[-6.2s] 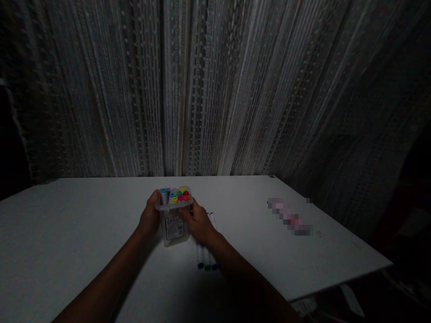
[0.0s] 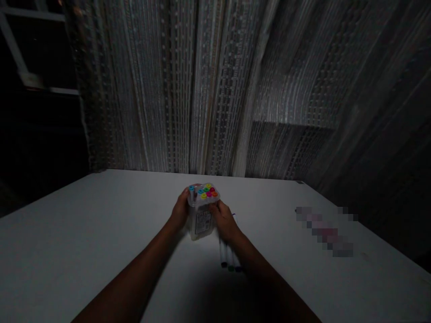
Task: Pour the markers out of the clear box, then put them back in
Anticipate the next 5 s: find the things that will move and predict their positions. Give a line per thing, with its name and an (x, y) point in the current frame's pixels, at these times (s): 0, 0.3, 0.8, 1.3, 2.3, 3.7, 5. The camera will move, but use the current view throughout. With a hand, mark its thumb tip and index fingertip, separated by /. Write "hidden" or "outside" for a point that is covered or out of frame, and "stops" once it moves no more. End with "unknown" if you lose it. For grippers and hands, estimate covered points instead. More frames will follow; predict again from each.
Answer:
clear plastic box of markers: (202, 213) (201, 210) (199, 208) (200, 208) (199, 207) (197, 210) (195, 218)
white marker with dark caps: (223, 249) (223, 249) (215, 231) (223, 235) (218, 172) hidden hidden
right hand: (208, 202)/(201, 197) (218, 198)/(213, 197) (215, 223)/(217, 219) (216, 210)/(217, 213) (242, 161)/(242, 166) (197, 184)/(196, 193) (201, 185)/(197, 184)

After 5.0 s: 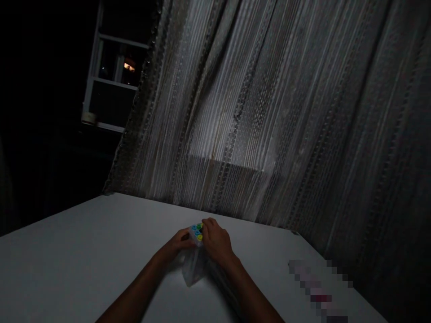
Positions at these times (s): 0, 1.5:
left hand: (195, 242)/(202, 230) (205, 222)/(207, 223)

